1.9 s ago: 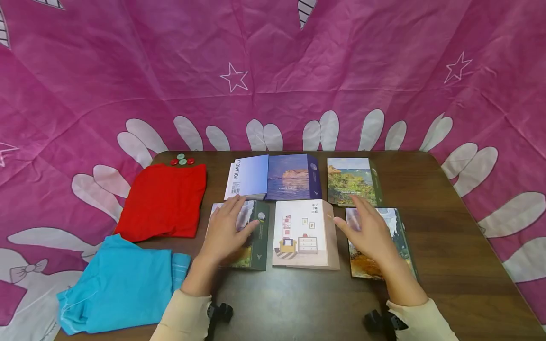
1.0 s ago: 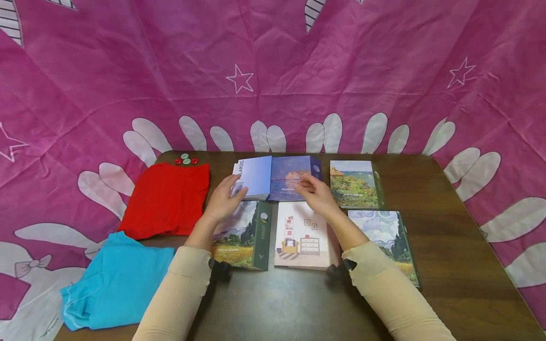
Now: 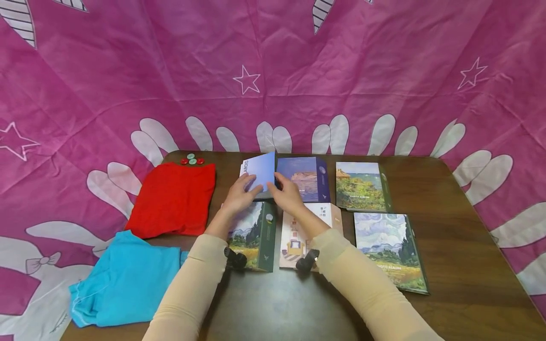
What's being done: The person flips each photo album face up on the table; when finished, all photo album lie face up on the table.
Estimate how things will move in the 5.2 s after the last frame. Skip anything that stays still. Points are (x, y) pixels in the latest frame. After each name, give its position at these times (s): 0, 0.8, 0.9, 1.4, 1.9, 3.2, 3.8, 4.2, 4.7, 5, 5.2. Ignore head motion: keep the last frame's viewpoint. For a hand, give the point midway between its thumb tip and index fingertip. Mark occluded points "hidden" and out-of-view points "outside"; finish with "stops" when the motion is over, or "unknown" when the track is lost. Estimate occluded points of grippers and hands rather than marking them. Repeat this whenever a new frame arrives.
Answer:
light blue Polaroid photo album: (259, 175) (268, 166) (267, 167) (259, 169) (252, 180) stops
purple seascape photo album: (301, 179) (301, 179) (301, 179) (301, 179) (301, 179) (300, 179) (307, 178) (316, 173) (327, 168) (320, 166) (311, 166)
left hand: (256, 180) (259, 165) (257, 164) (248, 166) (234, 179) (286, 180) (293, 181) (303, 180) (319, 169) (312, 164) (305, 162)
right hand: (268, 177) (272, 165) (270, 165) (261, 171) (260, 179) (316, 168) (327, 171) (331, 166) (337, 158) (326, 160) (320, 167)

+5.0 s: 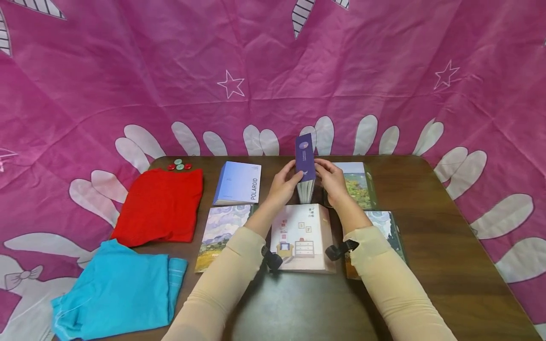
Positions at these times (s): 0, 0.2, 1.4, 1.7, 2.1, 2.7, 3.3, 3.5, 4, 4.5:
purple seascape photo album: (305, 167) (297, 167) (294, 180) stops
green coastal landscape photo album: (351, 186) (351, 186) (351, 186) (351, 186) (351, 186) (348, 185) (360, 179) (365, 178) (348, 174) (341, 177)
left hand: (298, 165) (291, 164) (274, 169) (280, 166) (317, 177) (337, 181) (350, 183) (355, 182) (346, 161) (333, 165)
right hand: (312, 161) (306, 168) (311, 177) (329, 170) (357, 167) (367, 176) (376, 168) (379, 164) (356, 166) (349, 174)

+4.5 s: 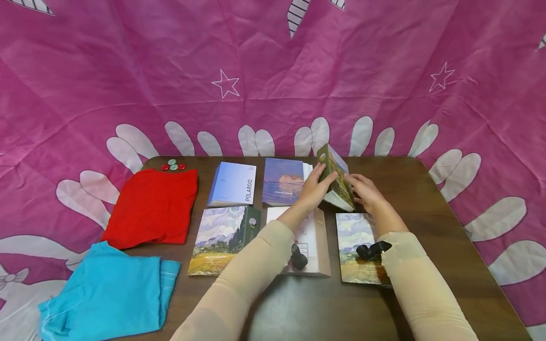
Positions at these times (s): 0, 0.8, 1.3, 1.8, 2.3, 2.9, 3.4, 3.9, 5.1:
green coastal landscape photo album: (336, 178) (352, 188) stops
wheat field painting photo album: (224, 241) (224, 241) (224, 241) (224, 241) (224, 241) (224, 241) (227, 240) (235, 239) (237, 228)
left hand: (328, 167) (336, 176) (308, 178) (269, 193) (225, 206) (207, 224) (210, 227) (219, 228) (226, 220)
right hand: (345, 175) (368, 179) (355, 179) (318, 190) (284, 212) (248, 235) (248, 232) (259, 228) (252, 214)

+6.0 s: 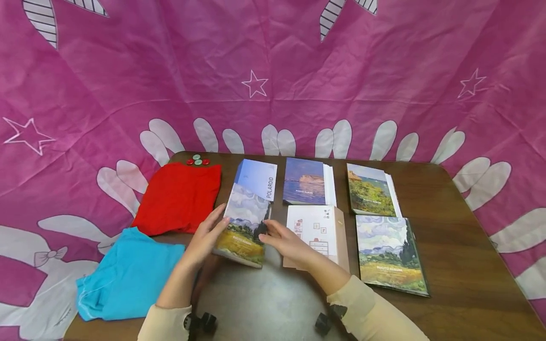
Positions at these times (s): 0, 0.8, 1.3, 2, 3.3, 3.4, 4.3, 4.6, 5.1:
cream photo album with room illustration: (315, 239) (315, 239) (315, 239) (314, 240) (326, 233) (328, 232) (309, 227) (307, 232) (316, 237)
left hand: (224, 211) (226, 219) (243, 212) (280, 217) (313, 230) (315, 230) (302, 217) (296, 215) (293, 225)
right hand: (259, 227) (263, 232) (281, 223) (331, 216) (341, 217) (343, 215) (324, 219) (321, 223) (329, 221)

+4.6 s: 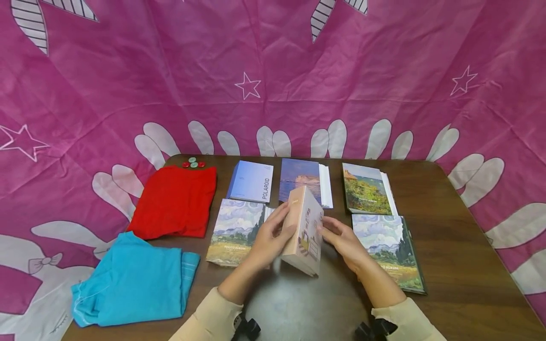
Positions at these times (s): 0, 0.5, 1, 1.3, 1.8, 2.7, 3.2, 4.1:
wheat field painting photo album: (386, 252) (386, 252) (386, 252) (386, 252) (386, 252) (381, 251) (389, 246) (364, 238)
left hand: (291, 216) (288, 225) (288, 214) (305, 213) (336, 219) (359, 246) (369, 249) (353, 222)
right hand: (317, 223) (324, 221) (330, 219) (342, 218) (379, 217) (398, 227) (408, 227) (371, 225)

